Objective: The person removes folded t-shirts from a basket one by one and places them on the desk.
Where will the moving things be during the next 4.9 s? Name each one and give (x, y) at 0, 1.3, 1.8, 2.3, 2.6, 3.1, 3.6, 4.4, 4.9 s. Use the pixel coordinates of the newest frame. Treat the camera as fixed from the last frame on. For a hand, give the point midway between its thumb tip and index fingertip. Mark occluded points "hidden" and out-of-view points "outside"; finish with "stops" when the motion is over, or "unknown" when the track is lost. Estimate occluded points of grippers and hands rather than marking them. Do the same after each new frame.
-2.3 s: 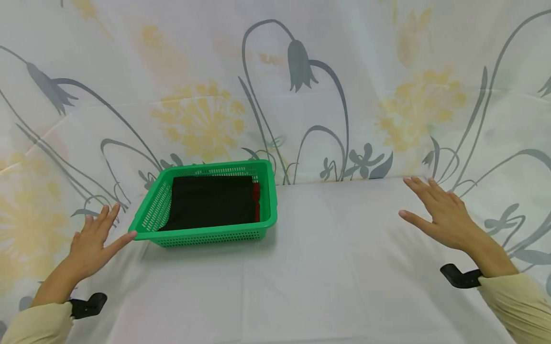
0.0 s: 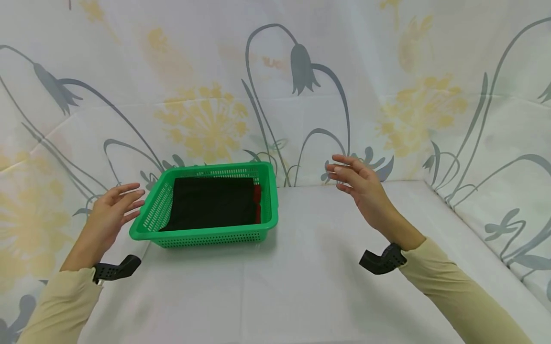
left hand: (144, 189) (170, 183) (178, 187) (179, 190) (181, 195) (183, 200) (182, 202) (185, 204) (185, 199)
right hand: (334, 165) (272, 170) (255, 173) (248, 180) (246, 186) (245, 191) stops

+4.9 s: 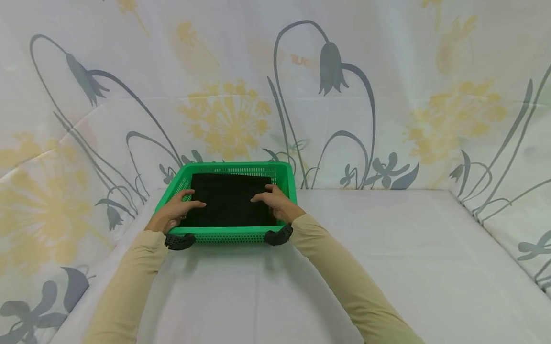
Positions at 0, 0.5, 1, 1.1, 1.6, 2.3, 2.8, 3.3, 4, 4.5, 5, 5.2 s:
folded black t-shirt: (231, 200) (230, 200) (229, 200) (230, 199) (224, 200) (223, 200) (224, 199) (224, 196) (225, 191) (229, 187) (236, 182) (239, 180)
left hand: (202, 195) (208, 195) (207, 198) (207, 197) (198, 192) (198, 193) (201, 188) (201, 181) (201, 176) (204, 171) (208, 167) (212, 166)
right hand: (262, 191) (259, 192) (253, 194) (254, 192) (256, 194) (253, 198) (251, 196) (254, 191) (256, 185) (262, 178) (271, 170) (275, 168)

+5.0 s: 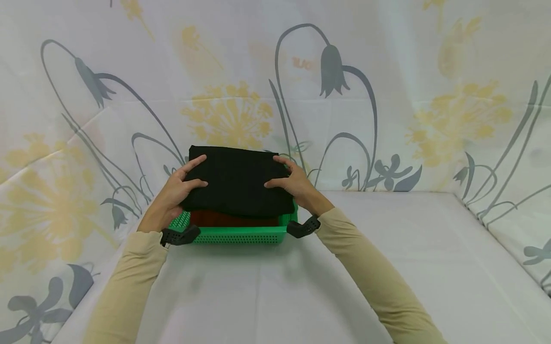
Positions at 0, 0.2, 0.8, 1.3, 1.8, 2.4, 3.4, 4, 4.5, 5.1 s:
folded black t-shirt: (237, 183) (240, 181) (254, 180) (273, 178) (297, 178) (331, 179) (379, 187) (382, 199) (384, 209) (381, 217)
left hand: (210, 167) (213, 167) (225, 166) (242, 165) (262, 169) (294, 172) (343, 180) (349, 189) (354, 199) (352, 207)
right hand: (272, 171) (276, 169) (292, 166) (313, 163) (337, 163) (371, 162) (420, 171) (420, 181) (420, 191) (414, 200)

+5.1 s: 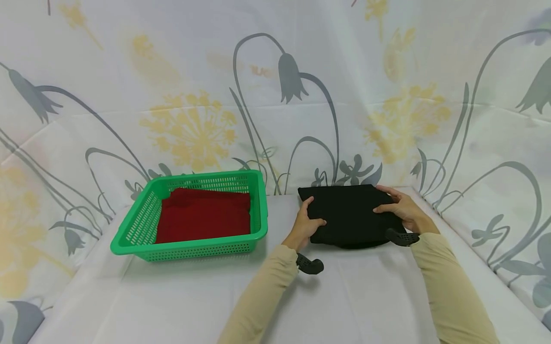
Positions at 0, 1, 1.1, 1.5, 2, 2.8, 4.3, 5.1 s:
left hand: (321, 208) (316, 215) (316, 216) (314, 216) (312, 216) (311, 217) (297, 224) (251, 217)
right hand: (376, 196) (374, 207) (374, 208) (375, 205) (385, 199) (381, 201) (343, 211) (307, 204)

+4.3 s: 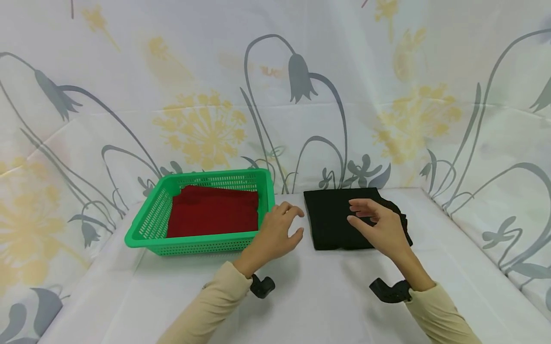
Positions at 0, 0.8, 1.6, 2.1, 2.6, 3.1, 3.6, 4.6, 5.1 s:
left hand: (304, 222) (259, 214) (208, 196) (191, 180) (185, 177) (184, 182) (184, 187) (186, 201) (183, 205)
right hand: (351, 209) (315, 202) (276, 189) (263, 180) (253, 175) (245, 178) (243, 184) (240, 196) (241, 199)

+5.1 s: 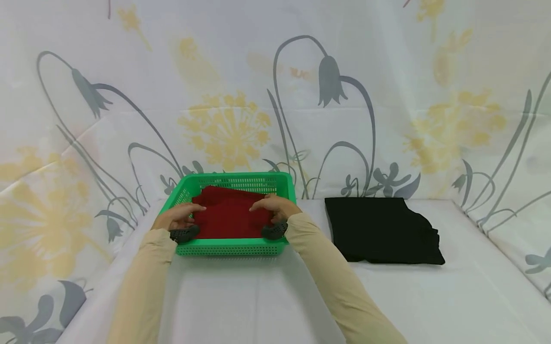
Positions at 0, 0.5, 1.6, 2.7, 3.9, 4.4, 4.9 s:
folded red t-shirt: (232, 214) (231, 214) (230, 214) (229, 211) (236, 200) (240, 195) (252, 194)
left hand: (204, 206) (206, 207) (207, 209) (204, 197) (205, 184) (205, 179) (214, 178)
right hand: (261, 202) (258, 203) (257, 206) (254, 198) (263, 182) (271, 177) (285, 176)

